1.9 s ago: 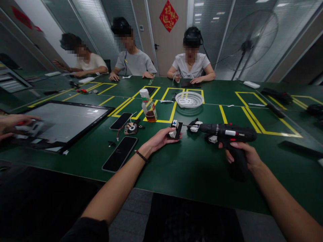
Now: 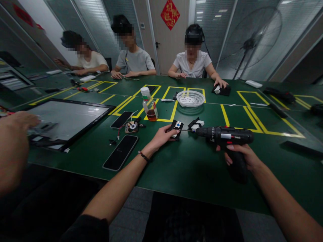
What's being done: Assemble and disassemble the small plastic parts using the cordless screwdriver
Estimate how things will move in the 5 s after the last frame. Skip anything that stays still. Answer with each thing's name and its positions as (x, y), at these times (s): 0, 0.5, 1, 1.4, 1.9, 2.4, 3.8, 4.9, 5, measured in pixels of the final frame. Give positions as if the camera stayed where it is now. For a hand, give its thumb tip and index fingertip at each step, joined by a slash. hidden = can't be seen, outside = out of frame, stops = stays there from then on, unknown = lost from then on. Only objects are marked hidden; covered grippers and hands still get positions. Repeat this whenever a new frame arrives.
black and white plastic assembly: (176, 129) (172, 125) (171, 125) (172, 126) (172, 126) stops
left hand: (179, 131)/(179, 126) (178, 130)/(170, 119) (177, 129)/(168, 119) (177, 129)/(169, 119) (177, 129)/(170, 120) (176, 126)/(172, 122) (179, 130)/(171, 120) (179, 131)/(171, 120) (179, 130)/(173, 122)
right hand: (228, 146)/(220, 142) (223, 146)/(216, 141) (221, 145)/(213, 145) (221, 146)/(216, 150) (222, 146)/(216, 150) (223, 147)/(216, 147) (222, 148)/(215, 149) stops

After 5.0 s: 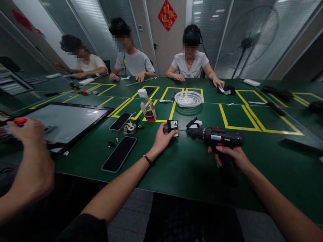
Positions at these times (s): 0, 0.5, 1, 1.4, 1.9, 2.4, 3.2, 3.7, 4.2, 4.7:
black cordless screwdriver: (223, 144) (227, 142) (236, 136) (261, 140) (259, 143) stops
black and white plastic assembly: (172, 128) (170, 127) (181, 131) (179, 132) (175, 130) (165, 120) (168, 123) (175, 122) (183, 129) (183, 131)
small black plastic clip: hidden hidden hidden hidden hidden (175, 139) (176, 138) (185, 131) (193, 129) (190, 131)
left hand: (177, 130)/(171, 123) (176, 131)/(169, 120) (178, 139)/(179, 123) (179, 143)/(180, 123) (172, 139)/(176, 122) (166, 120)/(165, 117) (168, 123)/(165, 119) (175, 122)/(174, 119) (185, 134)/(180, 123) (187, 138)/(183, 125)
right hand: (218, 147)/(212, 149) (223, 144)/(216, 144) (232, 136)/(227, 133) (258, 135)/(252, 133) (257, 140)/(256, 145) unknown

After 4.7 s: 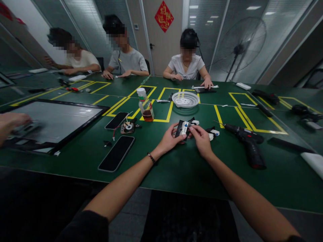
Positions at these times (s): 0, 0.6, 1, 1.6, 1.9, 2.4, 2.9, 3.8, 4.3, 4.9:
black and white plastic assembly: (182, 130) (182, 128) (182, 129) (182, 129) (181, 129) (182, 129) (182, 129) (182, 129) (182, 129) (166, 121)
small black plastic clip: (189, 130) (188, 130) (187, 131) hidden hidden hidden hidden hidden hidden (172, 134)
left hand: (186, 136)/(181, 124) (185, 135)/(180, 124) (185, 135)/(180, 124) (186, 137)/(180, 123) (186, 138)/(180, 123) (187, 137)/(180, 123) (186, 138)/(180, 122) (185, 135)/(183, 124) (181, 131)/(181, 126) (165, 120)/(168, 122)
right hand: (192, 128)/(190, 128) (192, 129)/(189, 128) (190, 130)/(189, 128) (189, 130)/(189, 129) (189, 131)/(189, 130) (190, 130)/(190, 130) (188, 131)/(189, 131) (188, 132)/(189, 131) (185, 135)/(188, 133) (175, 134)/(173, 133)

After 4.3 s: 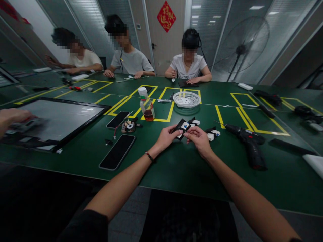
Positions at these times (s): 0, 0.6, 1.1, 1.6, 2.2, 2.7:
black and white plastic assembly: (182, 129) (166, 121) (178, 127) (184, 135) (182, 136) (184, 133)
small black plastic clip: hidden (173, 133) (186, 131) hidden hidden hidden
left hand: (181, 131)/(182, 126) (166, 119)/(168, 122) (179, 129)/(180, 127) (186, 136)/(188, 136) (186, 138)/(186, 133) (187, 137)/(185, 128)
right hand: (186, 135)/(188, 133) (175, 134)/(173, 133) (190, 130)/(188, 130) (190, 131)/(186, 132) (186, 134)/(187, 133) (188, 134)/(190, 126)

